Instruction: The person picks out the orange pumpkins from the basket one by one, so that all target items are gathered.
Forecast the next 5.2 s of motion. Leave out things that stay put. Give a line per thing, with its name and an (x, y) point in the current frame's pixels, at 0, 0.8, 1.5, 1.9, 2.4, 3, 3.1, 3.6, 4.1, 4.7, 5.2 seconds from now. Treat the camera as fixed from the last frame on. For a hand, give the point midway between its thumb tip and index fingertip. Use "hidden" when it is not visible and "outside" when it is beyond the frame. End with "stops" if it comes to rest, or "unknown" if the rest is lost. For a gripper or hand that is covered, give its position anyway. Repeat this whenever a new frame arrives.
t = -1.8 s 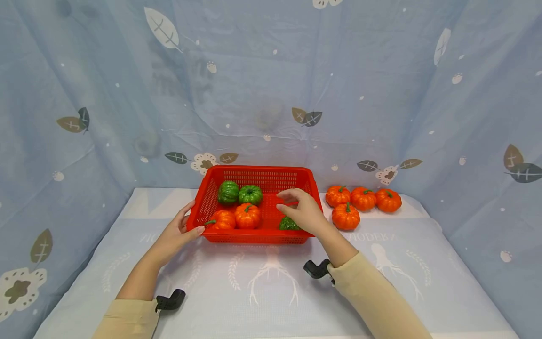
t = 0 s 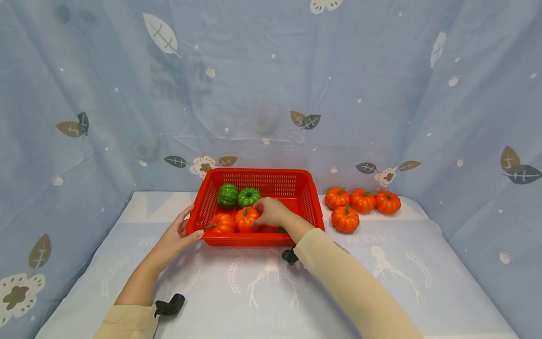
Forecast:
orange pumpkin: (247, 219) (253, 217) (273, 200) (304, 199) (345, 197) (373, 209) (374, 212) (375, 217) (372, 223) stops
right hand: (249, 217) (253, 213) (276, 198) (309, 197) (352, 195) (379, 209) (380, 210) (380, 217) (378, 223) (378, 223) (381, 215)

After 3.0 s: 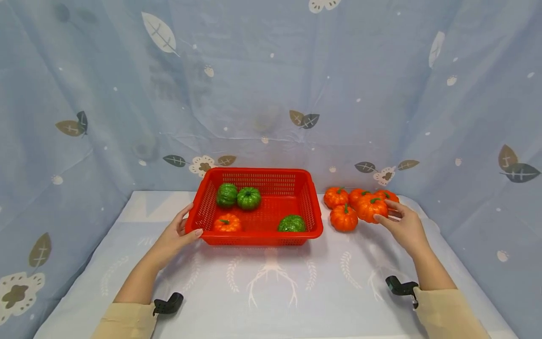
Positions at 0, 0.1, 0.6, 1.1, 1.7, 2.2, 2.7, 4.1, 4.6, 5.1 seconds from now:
orange pumpkin: (372, 208) (373, 210) (373, 216) (371, 222) stops
right hand: (378, 208) (379, 209) (379, 216) (377, 222) (377, 222) (380, 214) (368, 201) (248, 204) (232, 209) (230, 215)

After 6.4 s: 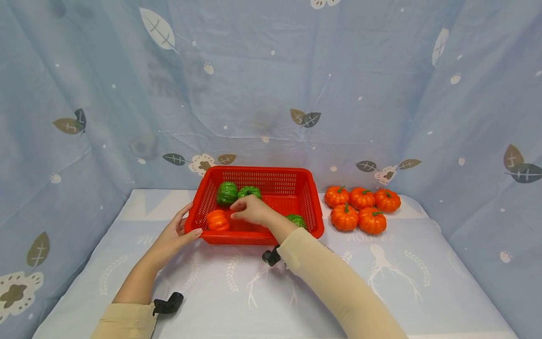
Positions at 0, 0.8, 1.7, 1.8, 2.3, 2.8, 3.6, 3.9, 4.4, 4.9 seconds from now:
orange pumpkin: (218, 221) (215, 221) (221, 222) (221, 222) (239, 213) (264, 197) (341, 186) (372, 191) (401, 207) (407, 217)
right hand: (227, 214) (209, 213) (213, 219) (214, 219) (232, 207) (261, 191) (344, 178) (379, 181) (406, 200) (412, 210)

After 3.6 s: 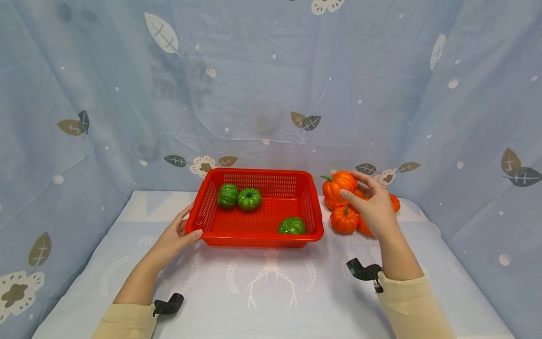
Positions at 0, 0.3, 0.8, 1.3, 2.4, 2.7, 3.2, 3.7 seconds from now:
orange pumpkin: (340, 187) (371, 192) (400, 209) (406, 219) (405, 230) (404, 228) (400, 226) (399, 225)
right hand: (344, 180) (378, 183) (405, 203) (411, 213) (412, 227) (411, 227) (407, 227) (406, 226)

